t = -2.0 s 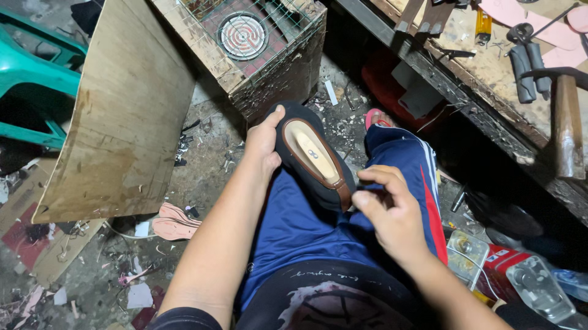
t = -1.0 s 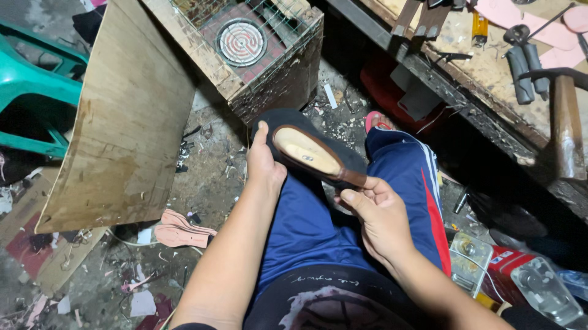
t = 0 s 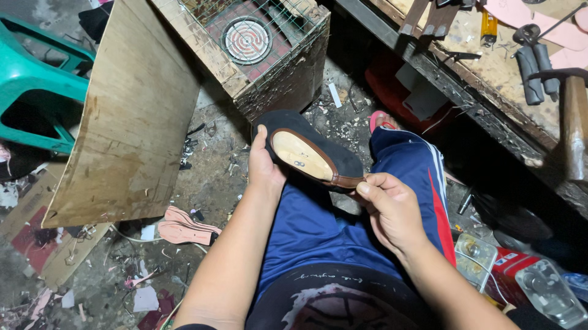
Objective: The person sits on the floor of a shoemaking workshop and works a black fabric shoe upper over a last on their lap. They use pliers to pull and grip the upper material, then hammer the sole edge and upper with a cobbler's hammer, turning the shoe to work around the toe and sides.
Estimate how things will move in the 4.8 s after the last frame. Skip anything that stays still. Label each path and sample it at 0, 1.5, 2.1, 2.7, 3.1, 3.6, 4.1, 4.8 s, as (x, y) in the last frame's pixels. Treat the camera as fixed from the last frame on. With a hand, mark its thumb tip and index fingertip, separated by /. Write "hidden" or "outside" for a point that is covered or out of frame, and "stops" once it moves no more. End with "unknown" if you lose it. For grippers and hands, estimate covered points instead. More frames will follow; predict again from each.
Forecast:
black shoe upper on a last: (306, 152) (390, 201) (389, 184) (327, 126) (323, 116) (330, 119) (354, 143) (374, 200)
gray-handled pliers: (535, 63) (535, 63) (535, 63) (535, 63) (535, 63) outside (424, 180) (442, 260)
wooden-handled cobbler's hammer: (574, 116) (574, 116) (574, 116) outside outside outside stops
left hand: (261, 125)/(278, 120) (399, 193)/(393, 176) (397, 166)/(408, 147) (327, 111)/(326, 82) (316, 103)/(311, 71) (328, 110)/(322, 76) (356, 157)/(357, 118) (395, 238)/(419, 209)
right hand: (366, 187)/(366, 184) (416, 160)/(408, 159) (444, 129)/(433, 122) (577, 95)/outside outside outside (446, 204)/(444, 203) (442, 295)/(433, 271)

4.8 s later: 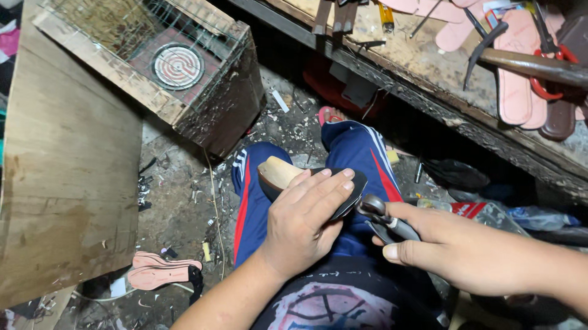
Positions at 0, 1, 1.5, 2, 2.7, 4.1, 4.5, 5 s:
black shoe upper on a last: (312, 186) (272, 134) (277, 139) (264, 149) (294, 145) (340, 179) (343, 178) (332, 157)
gray-handled pliers: (393, 225) (303, 147) (302, 162) (290, 184) (379, 237) (385, 231) stops
wooden-handled cobbler's hammer: (524, 62) (524, 62) (524, 62) (524, 62) (524, 62) (473, 112) (483, 63) (503, 44)
left hand: (340, 215)/(349, 183) (259, 133)/(265, 102) (258, 134)/(266, 109) (254, 148)/(249, 130) (289, 148)/(268, 112) (353, 149)/(357, 144) (360, 154)/(363, 140) (333, 130)/(329, 113)
right hand: (393, 255)/(385, 237) (294, 156)/(306, 143) (310, 183)/(317, 160) (296, 203)/(301, 176) (382, 258)/(379, 218) (414, 158)/(422, 140) (464, 102)/(485, 87) (469, 89)/(489, 69)

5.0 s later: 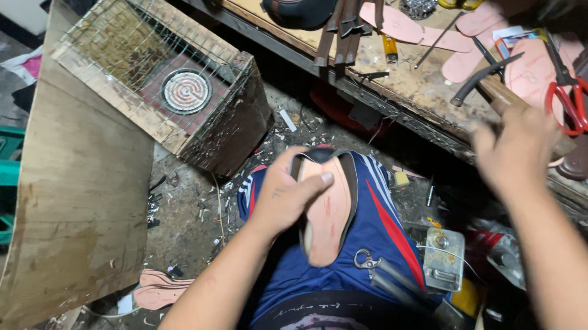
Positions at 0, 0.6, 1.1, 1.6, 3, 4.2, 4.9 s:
black shoe upper on a last: (326, 205) (331, 199) (350, 229) (284, 202) (287, 214) (294, 208) (331, 208)
gray-handled pliers: (386, 277) (396, 267) (415, 282) (306, 207) (289, 238) (282, 236) (388, 220)
wooden-handled cobbler's hammer: (505, 99) (515, 114) stops
left hand: (327, 178)/(324, 158) (338, 217)/(340, 183) (353, 261)/(358, 227) (264, 204)/(257, 188) (251, 238)/(254, 215) (257, 245)/(256, 206) (339, 222)/(337, 182)
right hand: (476, 129)/(497, 109) (388, 267)/(381, 238) (393, 273)/(383, 274) (294, 213)/(306, 196) (286, 251)/(296, 240) (284, 246)/(293, 233) (379, 237)/(375, 224)

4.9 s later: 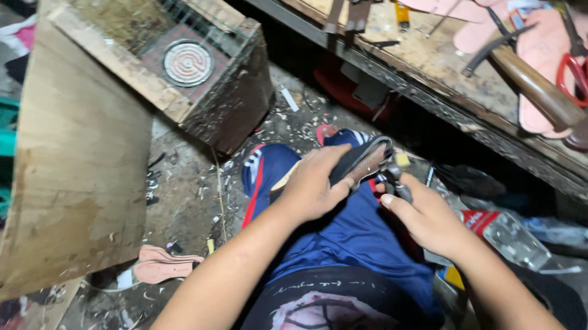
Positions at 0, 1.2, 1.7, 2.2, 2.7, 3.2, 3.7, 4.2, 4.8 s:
black shoe upper on a last: (342, 169) (345, 165) (342, 172) (349, 169) (343, 181) (348, 163) (339, 159) (336, 172) (345, 167)
gray-handled pliers: (396, 185) (379, 174) (377, 188) (374, 192) (402, 190) (394, 164) (394, 158) (387, 177) (386, 187)
left hand: (350, 182)/(348, 142) (352, 170)/(361, 139) (352, 184)/(364, 148) (358, 168)/(365, 146) (366, 189)/(370, 154) (358, 161)/(362, 133) (362, 159)/(363, 129) (366, 172)/(361, 139) (361, 167)/(368, 140)
right hand: (387, 200)/(383, 189) (370, 188)/(376, 182) (377, 201)/(390, 194) (378, 204)/(389, 200) (399, 201)/(404, 181) (380, 168)/(387, 163) (395, 167)/(401, 143) (395, 184)/(396, 164) (384, 200)/(393, 188)

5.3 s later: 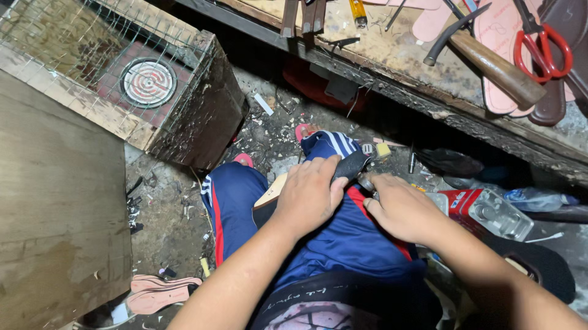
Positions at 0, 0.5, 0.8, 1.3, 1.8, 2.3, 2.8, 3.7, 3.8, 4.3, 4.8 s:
black shoe upper on a last: (312, 186) (316, 178) (315, 182) (317, 194) (316, 186) (317, 191) (317, 197) (319, 198) (319, 198) (321, 194) (320, 192)
gray-handled pliers: (371, 190) (367, 183) (363, 187) (378, 190) (366, 185) (373, 188) (379, 197) (383, 201) (382, 202) (388, 194) (374, 194)
left hand: (344, 183)/(337, 158) (341, 176)/(337, 152) (349, 173)/(347, 155) (354, 191)/(348, 163) (348, 176)/(351, 155) (358, 181)/(352, 163) (364, 192)/(359, 168) (370, 192)/(364, 171) (370, 192)/(367, 171) (369, 184)/(367, 167) (366, 179)/(369, 164)
right hand: (368, 200)/(370, 175) (356, 187)/(364, 177) (367, 207)/(377, 193) (378, 204)/(380, 188) (371, 207)/(380, 195) (377, 208)/(387, 199) (389, 217)/(398, 209) (392, 216)/(399, 211) (387, 223)/(394, 214) (383, 207)/(382, 189) (379, 208)/(386, 202)

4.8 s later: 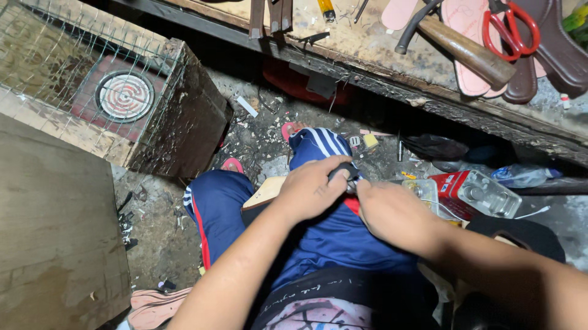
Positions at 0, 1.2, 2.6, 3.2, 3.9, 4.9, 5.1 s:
black shoe upper on a last: (301, 192) (301, 189) (312, 181) (322, 184) stops
gray-handled pliers: (356, 188) (370, 179) (358, 183) (382, 187) (369, 193) (368, 208) (365, 213)
left hand: (345, 175)/(347, 159) (350, 177)/(349, 159) (352, 167)/(356, 163) (357, 178)/(364, 167) (352, 183)/(360, 166) (353, 190)/(361, 174) (353, 178)/(357, 172)
right hand: (363, 202)/(369, 195) (375, 192)/(374, 179) (362, 194)/(370, 190) (377, 205)/(383, 212) (364, 210)/(368, 192) (352, 222)/(368, 233) (338, 210)/(353, 224)

